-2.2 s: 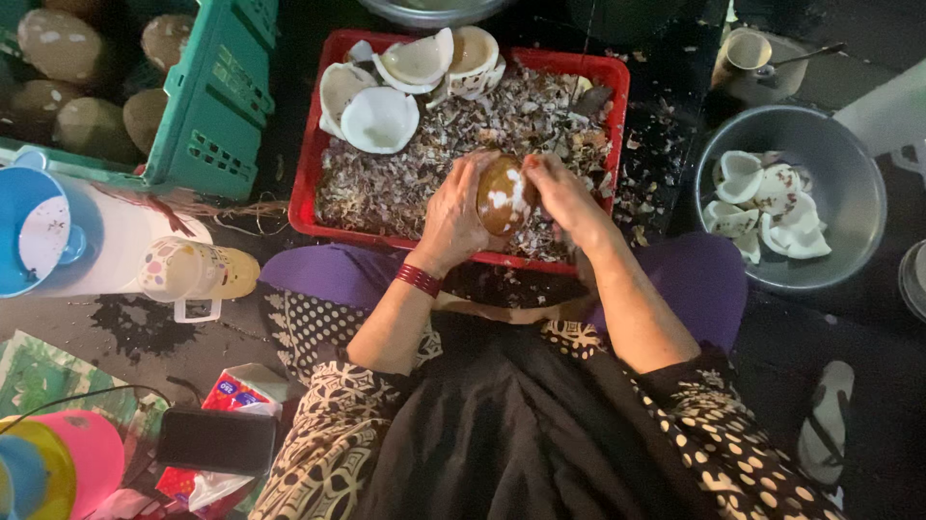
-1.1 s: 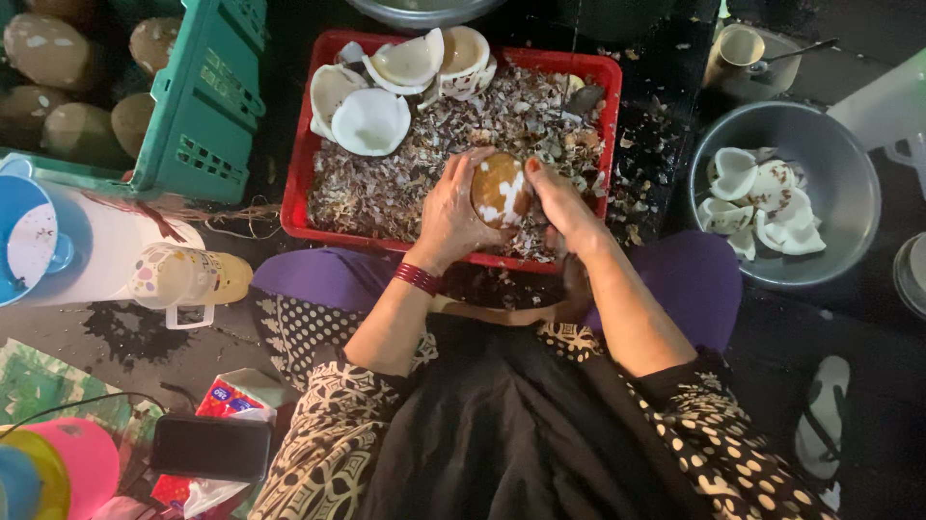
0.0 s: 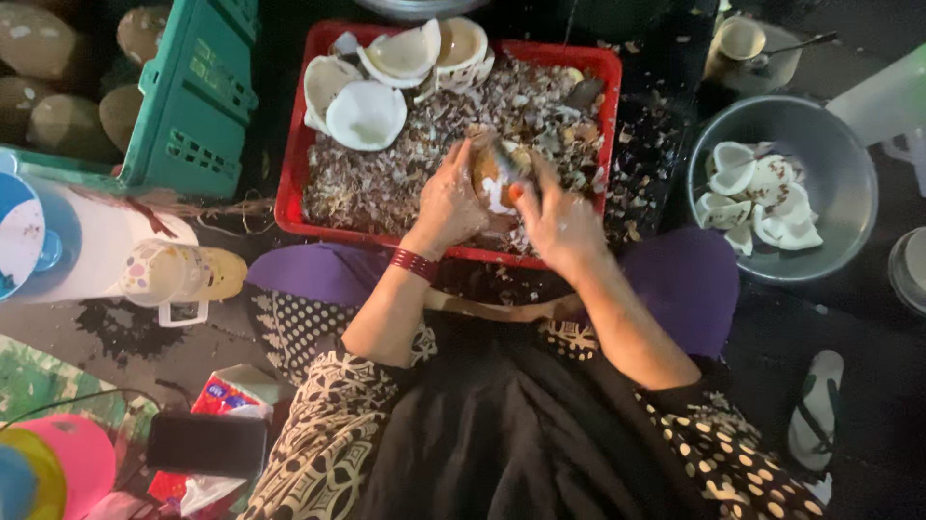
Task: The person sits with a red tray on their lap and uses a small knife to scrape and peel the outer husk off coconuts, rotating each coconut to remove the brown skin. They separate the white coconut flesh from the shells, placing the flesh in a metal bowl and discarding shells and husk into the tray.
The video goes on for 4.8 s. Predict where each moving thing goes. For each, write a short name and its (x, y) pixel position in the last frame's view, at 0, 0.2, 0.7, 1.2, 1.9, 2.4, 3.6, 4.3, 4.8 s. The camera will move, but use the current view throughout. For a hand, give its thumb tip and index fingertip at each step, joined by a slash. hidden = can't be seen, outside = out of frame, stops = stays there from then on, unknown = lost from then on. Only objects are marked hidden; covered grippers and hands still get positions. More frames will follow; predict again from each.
metal-bladed knife: (508, 163) (505, 162) (491, 154) (489, 131) (501, 177) (501, 169) (500, 168) (497, 165) (506, 168)
left hand: (515, 222)/(487, 139) (511, 228)/(471, 133) (511, 214)/(478, 145) (492, 155)/(469, 113) (511, 218)/(485, 134) (513, 214)/(479, 147) (516, 214)/(480, 145) (514, 218)/(485, 139) (511, 227)/(475, 146)
right hand: (525, 188)/(547, 153) (518, 188)/(542, 156) (498, 176)/(533, 147) (495, 144)/(523, 135) (501, 199)/(538, 141) (508, 197)/(540, 154) (509, 200)/(538, 160) (508, 187)/(539, 157) (512, 187)/(533, 146)

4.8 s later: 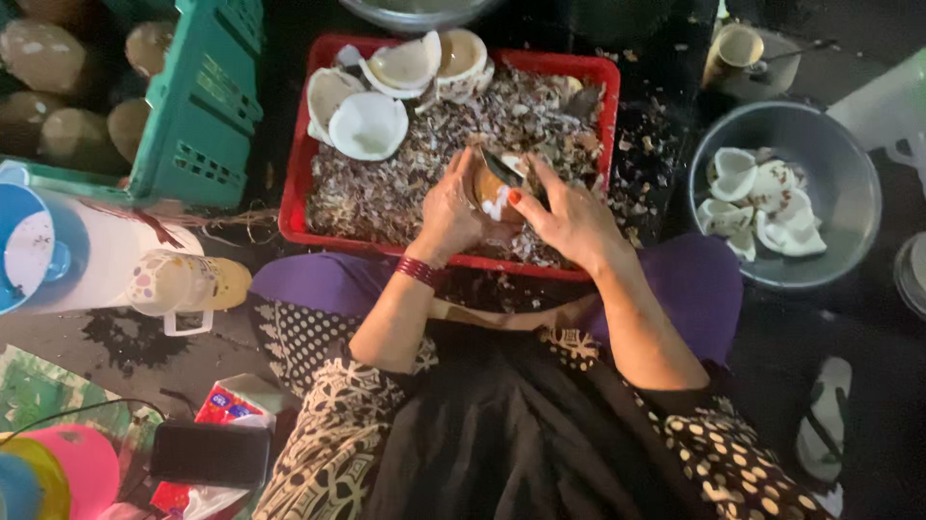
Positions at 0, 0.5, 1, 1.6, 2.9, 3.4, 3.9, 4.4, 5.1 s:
metal-bladed knife: (506, 172) (560, 207) (502, 150) (555, 196) hidden (566, 201) (556, 203) (559, 240) (505, 144)
left hand: (513, 231)/(476, 150) (512, 223)/(494, 140) (514, 228)/(472, 139) (511, 238)/(495, 151) (504, 238)/(504, 161) (494, 242)/(476, 157) (504, 234)/(458, 152) (505, 238)/(477, 155) (510, 237)/(478, 155)
right hand: (512, 191)/(534, 150) (552, 158)/(542, 198) (507, 177)/(539, 159) (554, 159)/(528, 170) (535, 141)/(541, 137) (565, 161)/(535, 183) (544, 172)/(533, 193) (526, 182)/(516, 159) (512, 170)/(525, 167)

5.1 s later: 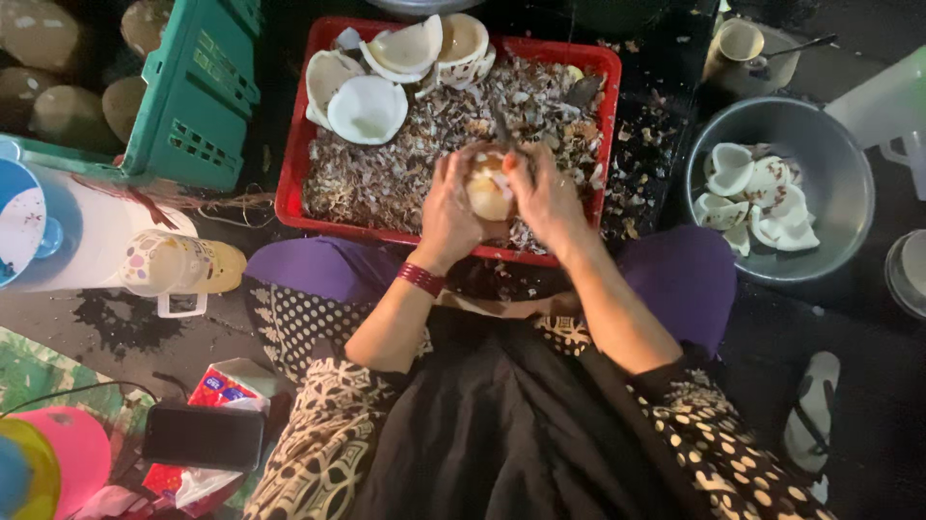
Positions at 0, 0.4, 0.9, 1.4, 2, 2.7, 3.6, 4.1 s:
metal-bladed knife: (505, 136) (496, 144) hidden hidden (517, 101) (530, 82) stops
small dark peeler: hidden hidden hidden hidden hidden (543, 183) (530, 154) (480, 176)
left hand: (508, 229)/(478, 146) (511, 220)/(478, 143) (505, 217)/(474, 143) (511, 229)/(470, 141) (505, 220)/(470, 142) (507, 228)/(481, 145) (509, 226)/(479, 149) (516, 203)/(501, 146)
right hand: (512, 162)/(525, 160) (514, 166)/(526, 163) (526, 166)/(524, 171) (504, 193)/(530, 142) (524, 124)/(533, 76) (536, 187)/(548, 157) (522, 143)/(507, 148) (515, 168)/(515, 155)

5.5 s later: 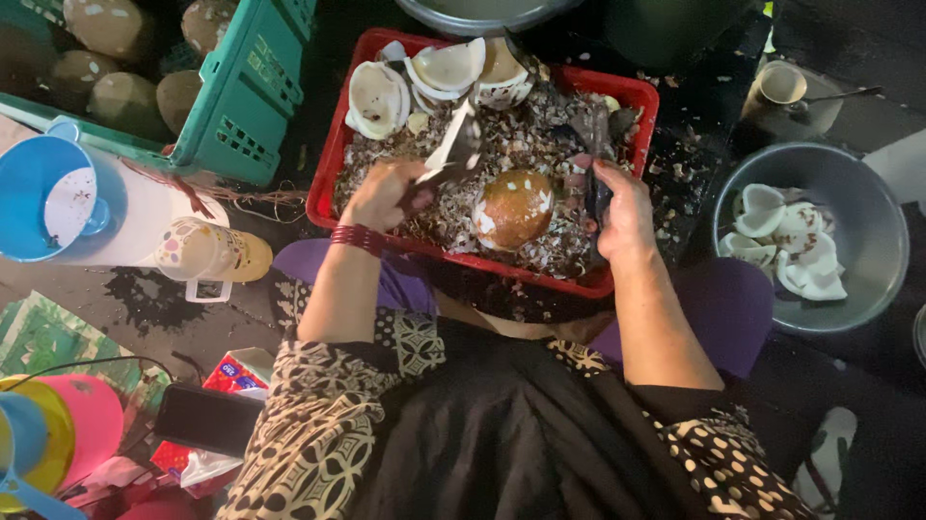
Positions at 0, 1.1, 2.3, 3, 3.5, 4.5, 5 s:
small dark peeler: (598, 170) (567, 159) (545, 173) (538, 169) (533, 166) (534, 148) (548, 162)
coconut half with white flesh and dark brown skin: (453, 144) (531, 195) (523, 201) (514, 203) (513, 192) (519, 198) (520, 210)
left hand: (434, 154)/(439, 160) (553, 245)/(520, 142) (544, 241)/(522, 167) (527, 244)/(520, 163) (527, 239)/(508, 156) (527, 243)/(510, 164) (525, 260)/(514, 169)
right hand: (601, 162)/(580, 161) (565, 186)/(551, 164) (541, 188)/(537, 174) (565, 180)/(551, 165) (537, 188)/(525, 168) (539, 167)/(530, 160) (551, 177)/(548, 171)

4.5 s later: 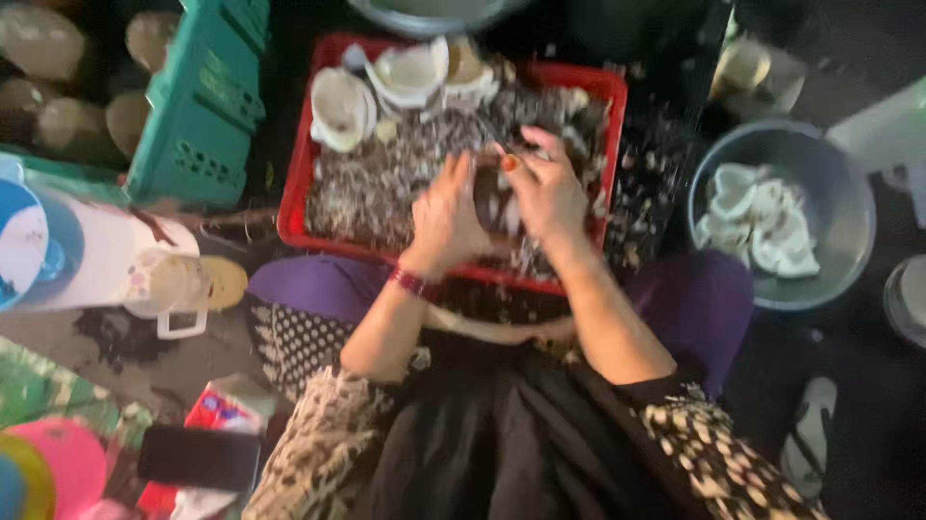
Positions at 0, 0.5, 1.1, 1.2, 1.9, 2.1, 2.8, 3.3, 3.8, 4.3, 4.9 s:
small dark peeler: (506, 146) (521, 158) (505, 175) (502, 178) (481, 179) (526, 148) (468, 205) (524, 154) (546, 145) (523, 167) (533, 155)
left hand: (507, 242)/(483, 164) (507, 260)/(487, 170) (523, 235)/(486, 155) (521, 237)/(486, 168) (508, 210)/(482, 165) (524, 224)/(488, 152) (503, 212)/(494, 150) (506, 244)/(488, 162) (521, 248)/(495, 168) (516, 219)/(486, 159) (505, 242)/(481, 155)
right hand: (512, 164)/(503, 158) (526, 173)/(523, 167) (518, 175)/(516, 163) (512, 174)/(508, 164) (500, 186)/(501, 169) (518, 156)/(514, 160) (514, 185)/(513, 167) (512, 190)/(507, 179) (543, 170)/(531, 159) (519, 169)/(511, 160) (532, 166)/(521, 160)

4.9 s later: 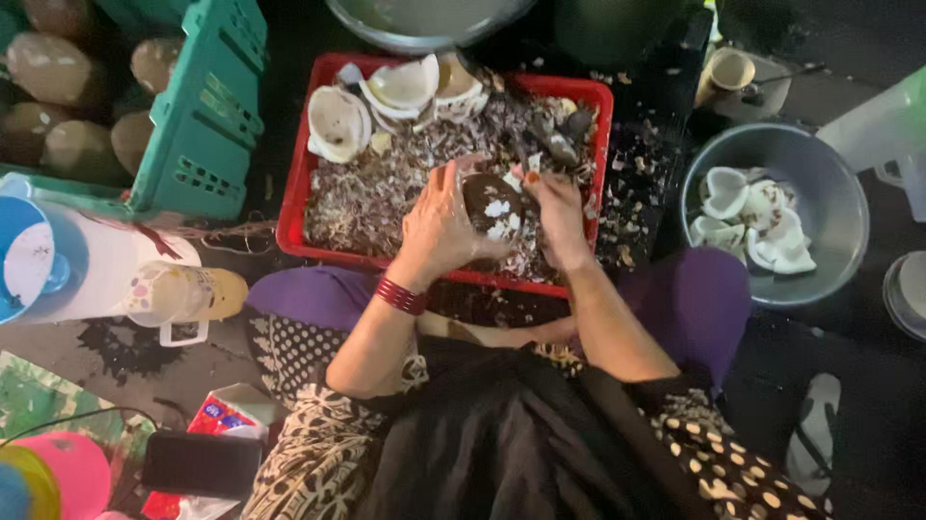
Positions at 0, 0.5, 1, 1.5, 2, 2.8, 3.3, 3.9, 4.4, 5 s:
small dark peeler: (527, 165) (484, 184) (504, 163) (508, 158) (526, 142) (476, 183) (525, 160) (525, 159) (482, 189) (529, 169)
left hand: (500, 250)/(475, 165) (507, 204)/(478, 169) (521, 212)/(484, 158) (505, 245)/(468, 170) (509, 244)/(463, 166) (520, 211)/(503, 163) (530, 244)/(482, 157) (523, 247)/(497, 174) (523, 217)/(507, 166) (511, 251)/(482, 175)
right hand: (526, 175)/(515, 170) (504, 187)/(500, 170) (504, 185)/(502, 173) (511, 168)/(509, 161) (532, 170)/(517, 159) (509, 193)/(504, 178) (525, 187)/(513, 173) (524, 196)/(522, 191) (504, 193)/(505, 187) (521, 193)/(513, 186)

